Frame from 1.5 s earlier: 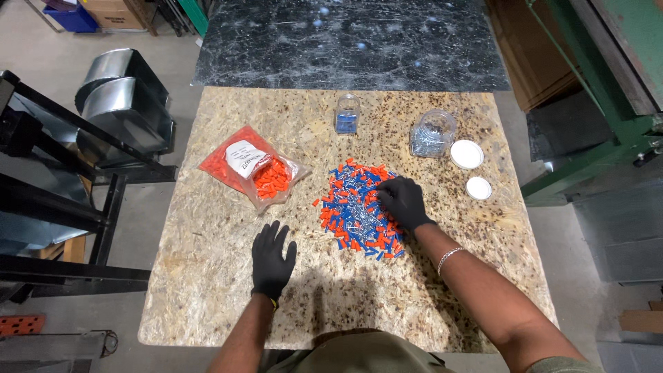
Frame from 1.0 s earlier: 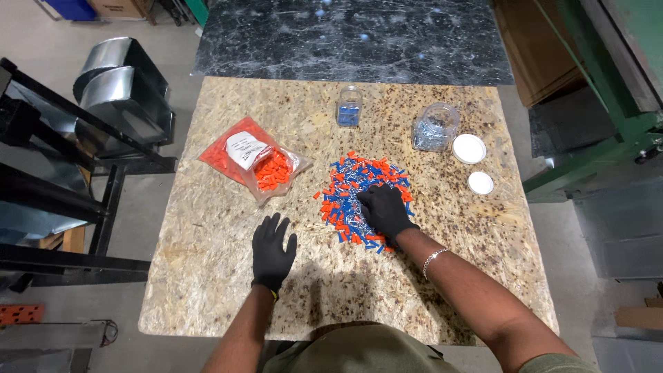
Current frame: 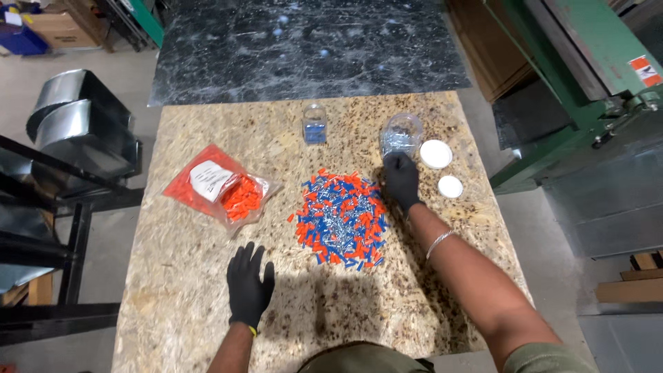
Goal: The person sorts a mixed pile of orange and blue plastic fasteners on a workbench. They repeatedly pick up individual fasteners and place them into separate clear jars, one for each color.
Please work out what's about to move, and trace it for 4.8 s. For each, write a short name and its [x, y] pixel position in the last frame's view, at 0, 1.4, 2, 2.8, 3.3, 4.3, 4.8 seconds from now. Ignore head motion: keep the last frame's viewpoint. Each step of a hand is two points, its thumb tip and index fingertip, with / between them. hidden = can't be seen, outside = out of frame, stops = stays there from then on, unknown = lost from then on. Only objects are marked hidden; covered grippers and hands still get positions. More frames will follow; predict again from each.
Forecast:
right hand: [388, 159]/[385, 162] [346, 213]/[350, 207] [351, 195]/[348, 201] [274, 197]/[271, 200] [359, 173]/[359, 178] [338, 195]/[332, 202] [333, 209]/[334, 221]

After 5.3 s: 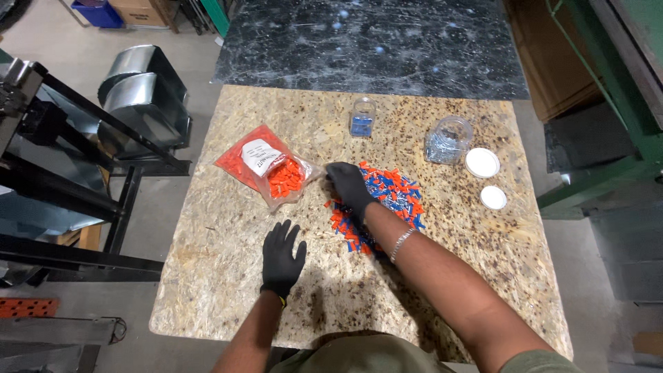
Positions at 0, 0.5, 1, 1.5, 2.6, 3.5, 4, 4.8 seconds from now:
right hand: [324, 174]/[321, 176] [394, 178]/[392, 177] [368, 186]/[371, 184] [381, 153]/[382, 155] [393, 152]/[392, 157] [369, 201]/[372, 200] [389, 188]/[384, 189] [444, 143]/[445, 140]

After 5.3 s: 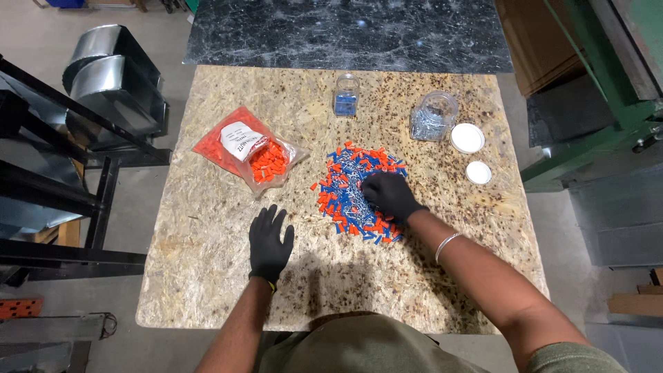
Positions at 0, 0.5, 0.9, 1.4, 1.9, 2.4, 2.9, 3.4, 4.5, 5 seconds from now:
right hand: [364, 185]/[365, 186] [360, 199]/[363, 197] [366, 183]/[367, 187] [383, 171]/[377, 168] [437, 114]/[432, 118] [399, 151]/[397, 150] [352, 200]/[356, 197] [364, 186]/[361, 185] [409, 129]/[409, 128] [443, 114]/[442, 105]

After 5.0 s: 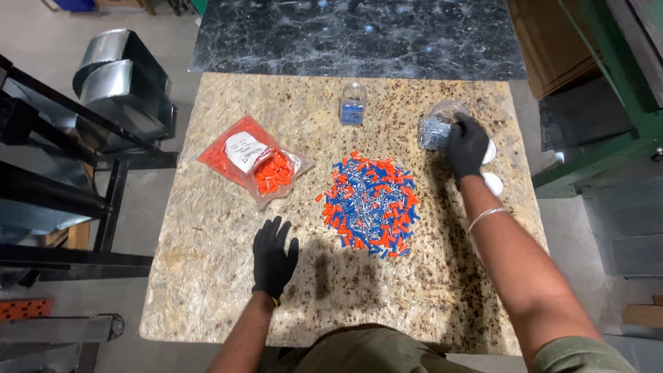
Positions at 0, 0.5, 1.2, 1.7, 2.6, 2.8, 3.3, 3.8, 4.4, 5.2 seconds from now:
small silver screw: hidden hidden hidden hidden hidden [372, 185] [395, 169] [462, 123] hidden hidden
right hand: [453, 127]/[452, 117] [365, 192]/[364, 190] [362, 184]/[365, 182] [369, 181]/[374, 184] [372, 196]/[373, 194] [375, 190]/[371, 189] [391, 174]/[390, 172] [462, 128]/[465, 121] [377, 184]/[376, 182] [365, 173]/[366, 173]

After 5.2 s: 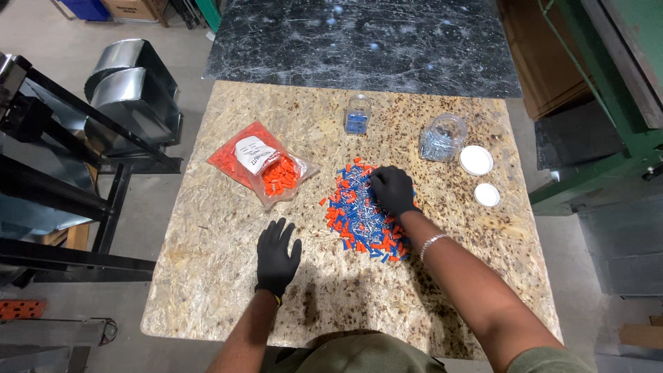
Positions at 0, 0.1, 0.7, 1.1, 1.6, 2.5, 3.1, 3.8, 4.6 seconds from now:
small silver screw: hidden [375, 171] [400, 178] hidden hidden hidden hidden hidden hidden
right hand: [369, 179]/[370, 179] [375, 177]/[374, 177] [403, 174]/[401, 181] [458, 124]/[459, 123] [420, 162]/[418, 167] [368, 195]/[371, 190] [378, 188]/[377, 188] [375, 160]/[376, 167] [385, 135]/[388, 137]

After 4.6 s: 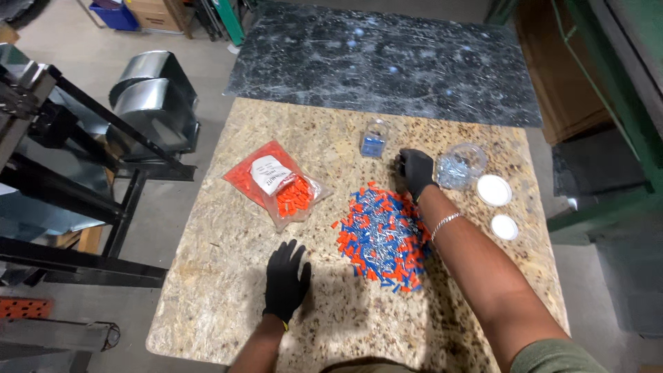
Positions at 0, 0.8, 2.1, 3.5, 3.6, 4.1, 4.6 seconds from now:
blue plastic wall anchor: hidden hidden hidden [396, 147] [392, 133] hidden hidden
right hand: [402, 160]/[405, 162] [415, 217]/[413, 214] [383, 214]/[387, 215] [393, 151]/[391, 147] [393, 136]/[391, 131] [409, 144]/[404, 140] [404, 187]/[401, 185]

